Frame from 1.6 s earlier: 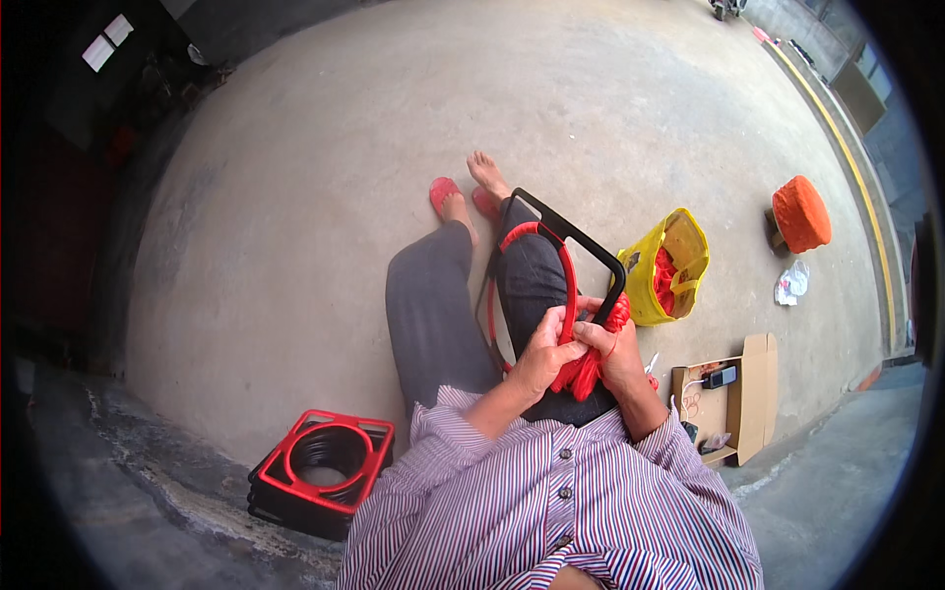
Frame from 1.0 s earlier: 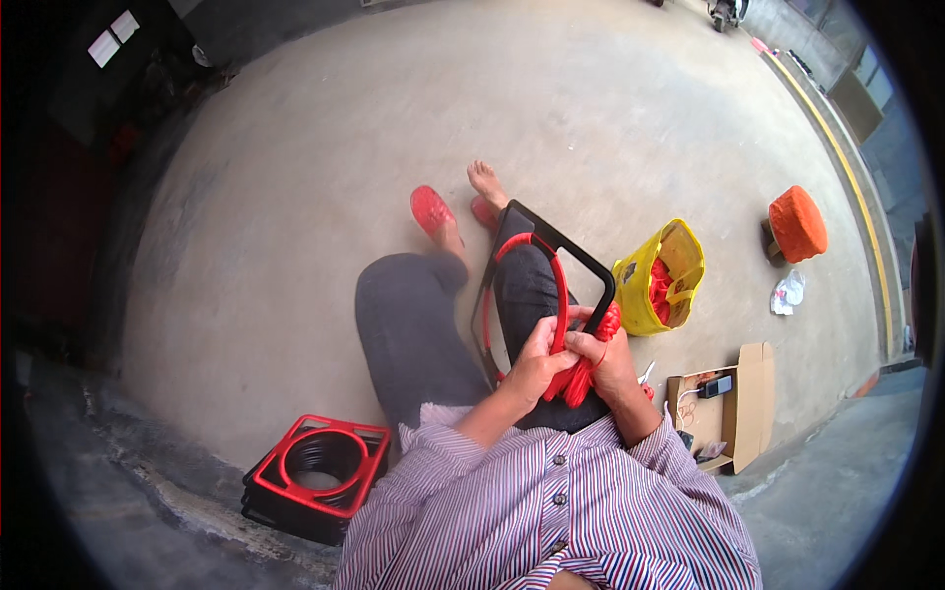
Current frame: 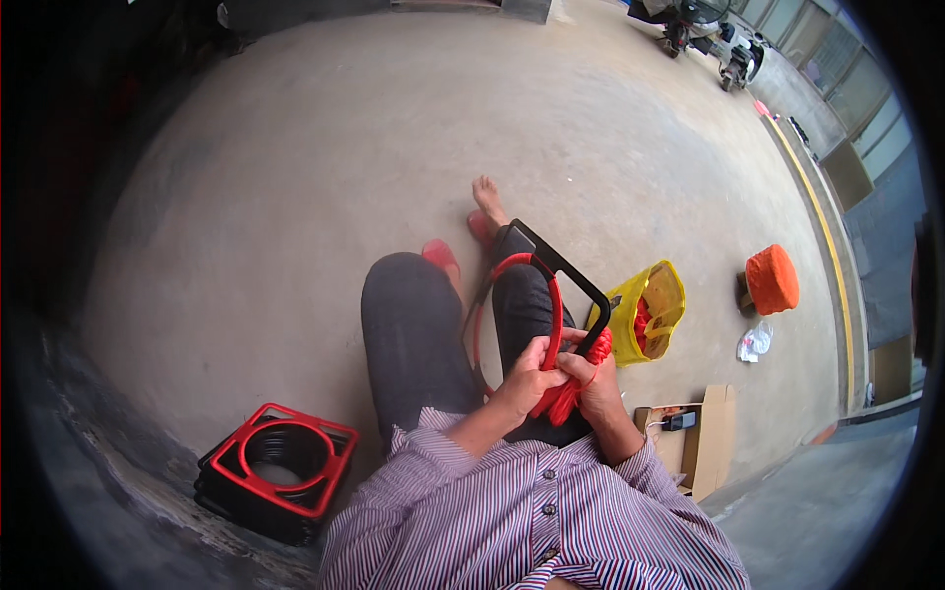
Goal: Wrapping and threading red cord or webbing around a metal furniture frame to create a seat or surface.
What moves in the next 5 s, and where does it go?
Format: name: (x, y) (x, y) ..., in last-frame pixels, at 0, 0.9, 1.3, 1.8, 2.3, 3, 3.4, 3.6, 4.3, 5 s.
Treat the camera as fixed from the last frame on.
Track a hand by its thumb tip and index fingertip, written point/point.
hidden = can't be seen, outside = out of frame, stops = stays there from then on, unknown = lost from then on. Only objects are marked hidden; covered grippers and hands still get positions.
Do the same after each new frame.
black metal frame with red-wrapped ring: (532, 314) (526, 303) (530, 304) (517, 322) (596, 298) (617, 321) (616, 325) (610, 322) (593, 321) (619, 226)
bundle of red cord: (583, 369) (585, 382) (585, 376) (576, 378) (668, 316) (667, 339) (647, 334) (635, 329) (617, 321) (667, 237)
left hand: (569, 370)/(573, 339) (568, 379)/(570, 339) (566, 382)/(571, 339) (507, 348)/(516, 329) (481, 343)/(491, 337) (475, 357)/(480, 356) (480, 384)/(485, 387) (493, 388)/(497, 391) (522, 406)/(516, 414) (508, 469)/(507, 466)
right hand: (561, 356)/(559, 333) (559, 370)/(561, 337) (556, 361)/(559, 342) (548, 370)/(551, 346) (659, 298)/(657, 285) (657, 324)/(657, 314) (644, 315)/(642, 312) (633, 312)/(631, 310) (611, 306)/(611, 300) (659, 212)/(658, 203)

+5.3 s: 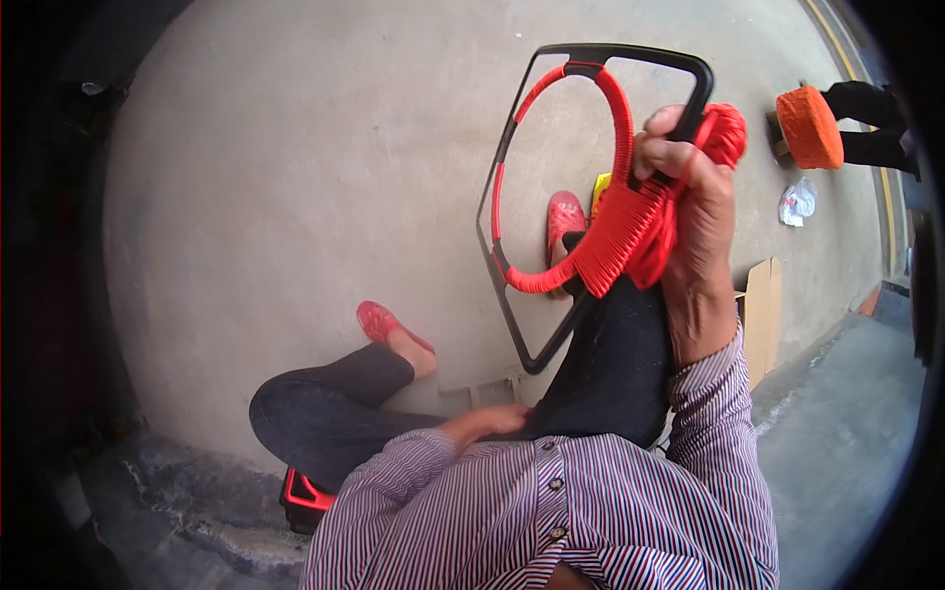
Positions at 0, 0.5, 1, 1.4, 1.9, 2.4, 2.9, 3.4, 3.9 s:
black metal frame with red-wrapped ring: (569, 184) (568, 184) (548, 260) (534, 355) (496, 378) (437, 412) (476, 361) (484, 360) (432, 280)
bundle of red cord: (687, 184) (658, 184) (617, 227) (596, 336) (529, 349) (506, 427) (546, 445) (554, 433) (678, 421)
left hand: (528, 427)/(539, 420) (515, 417)/(526, 410) (517, 389)/(518, 371) (497, 392)/(496, 371) (457, 444)/(470, 431) (448, 384)/(470, 359) (491, 386)/(527, 367) (489, 369)/(521, 366) (450, 288)/(479, 284)
right hand: (660, 147)/(651, 127) (627, 163)/(620, 141) (597, 208)/(596, 189) (575, 321)/(573, 314) (502, 351)/(498, 329) (476, 423)/(472, 409) (502, 434)/(504, 416) (518, 426)/(518, 403) (704, 390)/(693, 374)

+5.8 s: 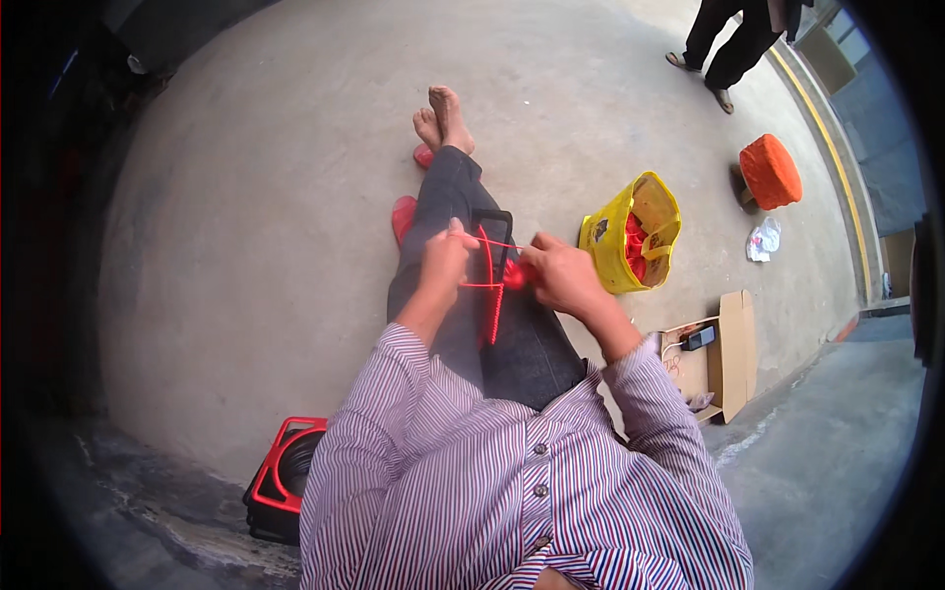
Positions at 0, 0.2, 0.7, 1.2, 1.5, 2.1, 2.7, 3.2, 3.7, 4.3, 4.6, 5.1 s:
bundle of red cord: (515, 274) (515, 255) (495, 268) (699, 314) (537, 307) (591, 326) (543, 299) (477, 248) (550, 270) (578, 497) (668, 534) (535, 284)
left hand: (462, 221)/(471, 242) (485, 224)/(479, 230) (481, 249)/(478, 259) (488, 260)/(485, 257) (480, 261)/(494, 258) (493, 265)/(491, 261) (538, 315)/(548, 282) (469, 244)/(469, 236) (484, 268)/(473, 241) (494, 275)/(500, 259) (496, 275)/(498, 261) (474, 238)/(475, 246)
right hand: (537, 275)/(533, 263) (512, 259)/(510, 241) (504, 295)/(506, 255) (714, 276)/(701, 278) (522, 294)/(519, 285) (584, 302)/(583, 303) (586, 282)/(538, 266) (508, 269)/(514, 229) (558, 291)/(569, 270) (621, 481)/(556, 462) (702, 519)/(650, 522) (549, 285)/(540, 271)

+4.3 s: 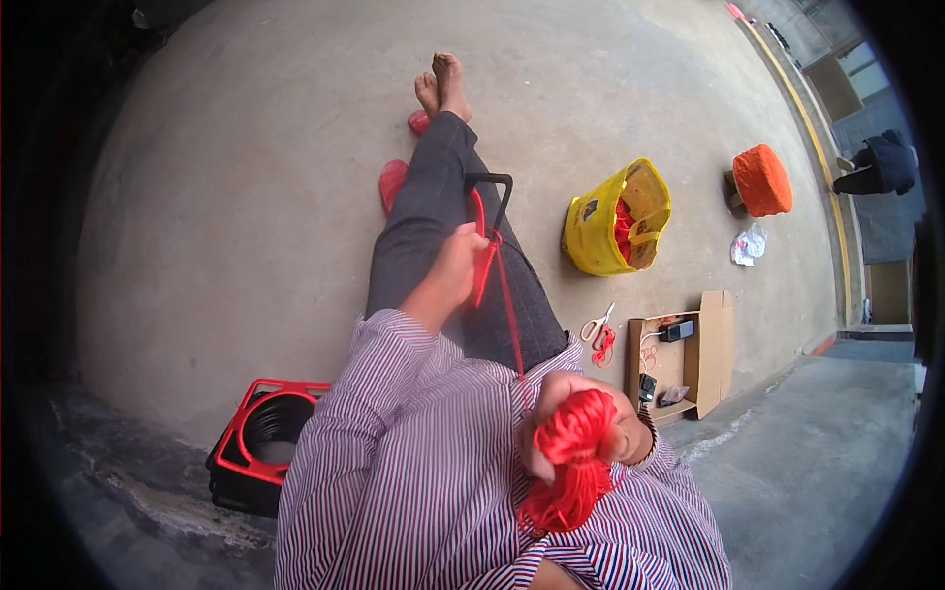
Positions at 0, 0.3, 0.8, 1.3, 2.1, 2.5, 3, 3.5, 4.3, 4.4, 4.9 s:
bundle of red cord: (571, 460) (679, 497) (525, 247) (485, 223) (625, 316) (512, 269) (454, 200) (531, 326) (527, 235) (513, 223) (517, 219)
left hand: (482, 239)/(489, 224) (484, 239)/(487, 226) (465, 199)/(465, 207) (474, 200)/(473, 214) (491, 229)/(475, 213) (524, 287)/(527, 260) (480, 212)/(486, 199) (484, 240)/(482, 224) (471, 196)/(471, 199) (472, 186)/(472, 192) (482, 200)/(486, 202)
right hand: (620, 441)/(547, 422) (715, 480)/(659, 483) (539, 250)/(531, 235) (499, 239)/(505, 205) (637, 292)/(622, 285) (536, 281)/(513, 278) (498, 231)/(505, 202) (575, 315)/(555, 290) (541, 250)/(539, 233) (512, 235)/(510, 215) (522, 241)/(527, 208)

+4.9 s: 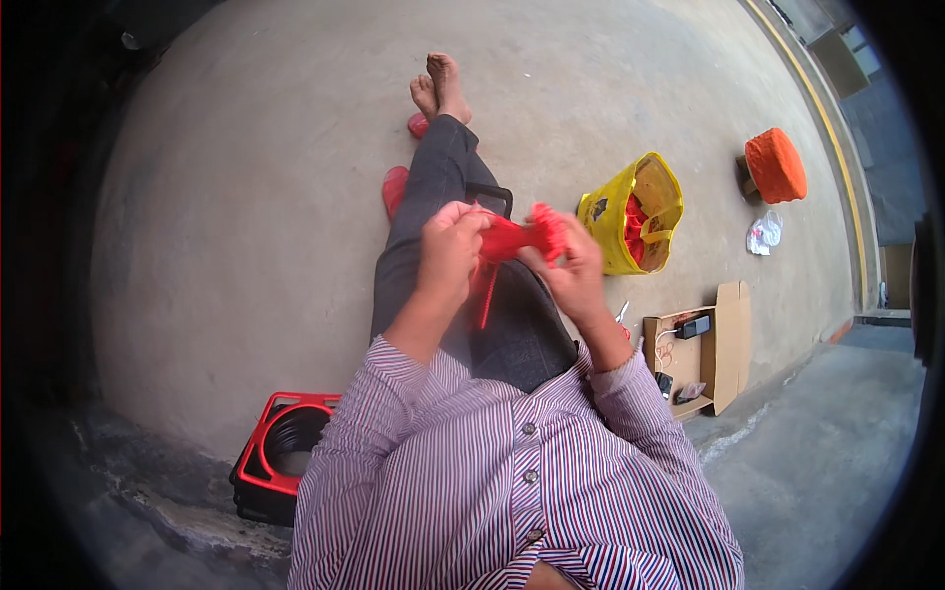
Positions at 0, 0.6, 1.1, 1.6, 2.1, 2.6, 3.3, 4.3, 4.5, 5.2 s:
black metal frame with red-wrapped ring: (490, 258) (495, 251) (491, 224) (494, 256) (490, 245) (493, 251) stops
bundle of red cord: (520, 236) (626, 333) (530, 281) (487, 219) (541, 243) (634, 392) (491, 228) (744, 442) (733, 437) (536, 312)
left hand: (482, 215)/(487, 216) (498, 231)/(480, 212) (498, 280)/(517, 254) (482, 217)/(488, 212) (493, 278)/(489, 249) (503, 279)/(495, 248) (463, 202)/(458, 208) (486, 223)/(494, 245) (489, 236)/(494, 246) (544, 322)/(542, 290)
right hand: (526, 259)/(530, 224) (632, 311)/(617, 291) (561, 278)/(535, 254) (502, 248)/(505, 221) (541, 266)/(549, 235) (622, 422)/(623, 361) (510, 251)/(517, 232) (784, 419)/(744, 412) (774, 424)/(730, 417) (555, 295)/(524, 293)

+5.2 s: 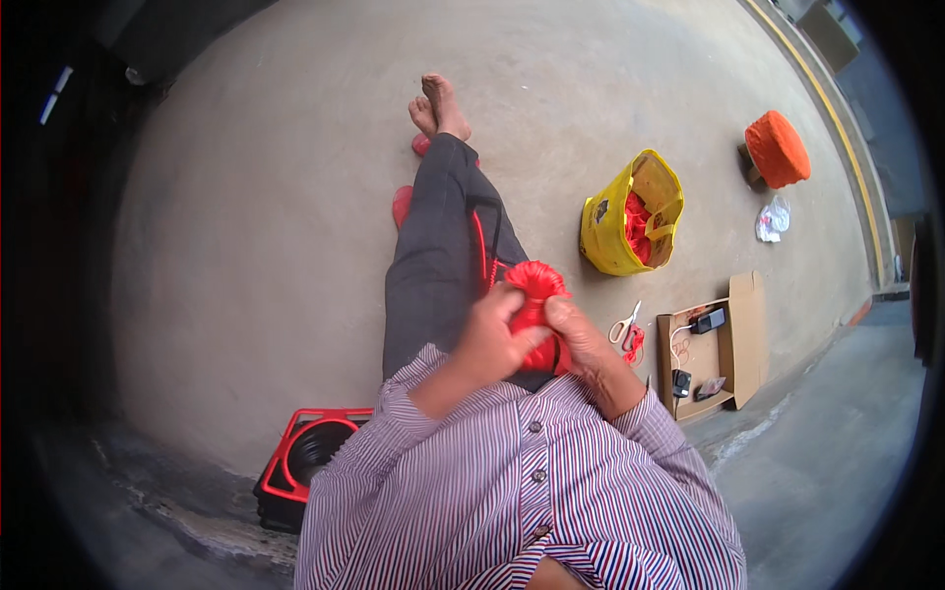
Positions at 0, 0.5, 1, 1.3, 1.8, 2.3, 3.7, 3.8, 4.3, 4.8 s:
bundle of red cord: (536, 313) (434, 280) (427, 278) (419, 277) (415, 278) (421, 278) (456, 274) (474, 266) (446, 231) (489, 235)
open cardboard box: (712, 347) (712, 347) (712, 347) (732, 350) (728, 349) (726, 347) (712, 336) stops
left hand: (543, 321)/(540, 290) (438, 285)/(435, 266) (427, 282)/(427, 261) (425, 282)/(421, 263) (422, 285)/(420, 264) (428, 286)/(426, 266) (461, 283)/(461, 255) (477, 270)/(480, 243) (461, 238)/(467, 230) (492, 240)/(497, 226)
right hand: (552, 294)/(524, 295) (586, 228)/(575, 226) (672, 350)/(669, 351) (651, 364)/(663, 358) (644, 354)/(645, 355) (648, 351)/(645, 354) (576, 231)/(568, 226) (545, 225)/(527, 217) (527, 240)/(518, 227) (514, 253)/(516, 227)

